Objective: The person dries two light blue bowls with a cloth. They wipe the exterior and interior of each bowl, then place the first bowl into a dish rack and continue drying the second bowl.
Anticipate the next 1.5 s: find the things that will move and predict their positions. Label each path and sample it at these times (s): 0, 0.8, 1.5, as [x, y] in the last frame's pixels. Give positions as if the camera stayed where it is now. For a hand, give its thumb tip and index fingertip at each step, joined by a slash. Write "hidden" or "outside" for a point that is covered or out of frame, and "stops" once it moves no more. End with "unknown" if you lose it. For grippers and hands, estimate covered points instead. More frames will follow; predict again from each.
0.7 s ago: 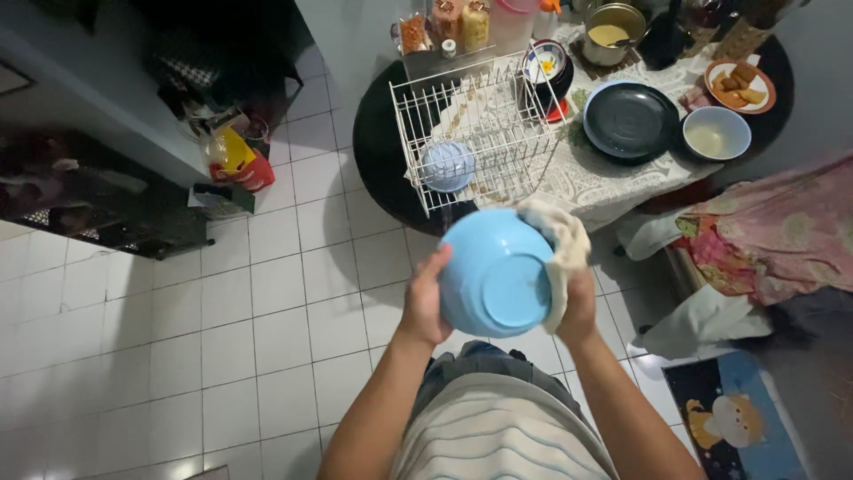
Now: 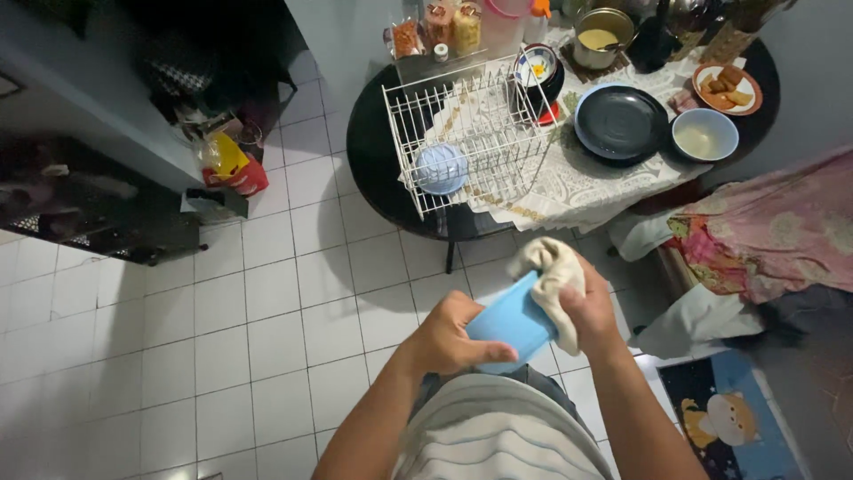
light blue plastic bowl: [513, 324] [509, 239] [479, 256]
cream drying cloth: [556, 277] [522, 301] [485, 255]
left hand: [513, 356]/[473, 352] [442, 243]/[454, 225] [475, 278]/[455, 225]
right hand: [550, 284]/[543, 246] [510, 306]/[512, 293] [466, 292]/[465, 269]

